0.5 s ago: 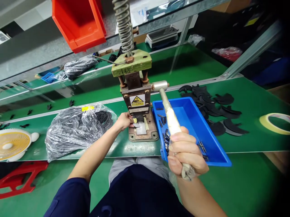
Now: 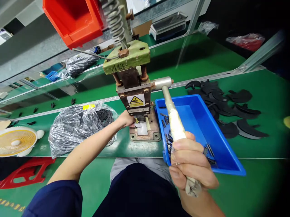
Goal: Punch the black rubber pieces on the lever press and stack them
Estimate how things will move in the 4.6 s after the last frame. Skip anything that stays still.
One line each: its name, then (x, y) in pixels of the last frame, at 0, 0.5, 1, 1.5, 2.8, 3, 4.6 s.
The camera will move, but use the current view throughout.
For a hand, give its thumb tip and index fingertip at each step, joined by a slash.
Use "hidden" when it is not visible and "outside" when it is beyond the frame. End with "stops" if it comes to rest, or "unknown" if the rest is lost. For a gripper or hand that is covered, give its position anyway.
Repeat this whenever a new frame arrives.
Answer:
tape-wrapped press lever: (178, 128) (178, 127) (178, 127) (266, 76) stops
curved black rubber piece: (137, 124) (137, 123) (133, 120) (126, 125) (124, 160) (126, 155) (84, 99)
left hand: (136, 122)/(138, 118) (137, 121)/(134, 118) (140, 123)/(135, 121) (129, 128)/(128, 125) (119, 162)/(125, 163) (120, 155)/(127, 156) (97, 102)/(96, 99)

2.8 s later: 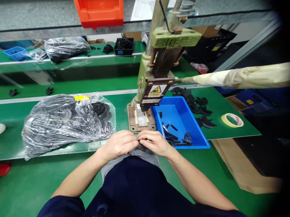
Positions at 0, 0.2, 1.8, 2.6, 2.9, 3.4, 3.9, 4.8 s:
curved black rubber piece: (140, 143) (140, 139) (77, 87) stops
small black plastic clip: hidden hidden hidden (169, 142) (164, 143) (155, 144) (152, 141) (139, 111)
left hand: (135, 146)/(141, 146) (134, 140)/(140, 141) (97, 92)/(95, 89) (161, 140)/(167, 137) (157, 144)/(163, 143) (148, 145)/(153, 143) (144, 142)/(148, 141) (134, 115)/(140, 114)
right hand: (140, 141)/(137, 142) (141, 136)/(137, 135) unknown

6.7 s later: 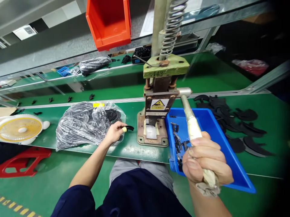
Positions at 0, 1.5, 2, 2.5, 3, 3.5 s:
curved black rubber piece: (129, 128) (144, 125) (145, 125) (144, 126) stops
left hand: (126, 128)/(127, 126) (149, 126)/(144, 122) (147, 126)/(142, 125) unknown

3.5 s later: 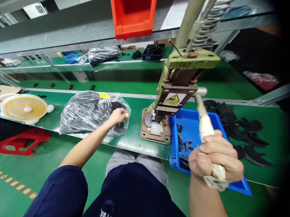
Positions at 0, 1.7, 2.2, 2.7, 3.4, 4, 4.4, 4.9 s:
tape-wrapped press lever: (207, 130) (206, 130) (206, 131) (208, 128) outside stops
curved black rubber piece: hidden (150, 122) (149, 122) (149, 122) (147, 119) (148, 135) (153, 142) (150, 144)
left hand: (126, 117)/(127, 117) (151, 120)/(150, 117) unknown
right hand: (196, 150)/(204, 161) (196, 150)/(205, 158) (194, 152)/(205, 159) (196, 151)/(206, 160) (208, 114)/(245, 96) (150, 141)/(145, 144) (148, 143)/(145, 146) (153, 144)/(147, 137)

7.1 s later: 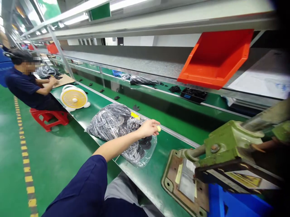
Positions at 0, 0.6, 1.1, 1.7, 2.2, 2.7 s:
left hand: (159, 130)/(161, 125) outside outside outside outside outside

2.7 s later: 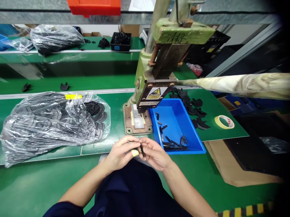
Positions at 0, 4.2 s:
tape-wrapped press lever: (238, 84) (184, 119)
left hand: (137, 153)/(142, 147) (130, 118)/(125, 115)
right hand: (143, 148)/(140, 144) (192, 148)/(192, 153)

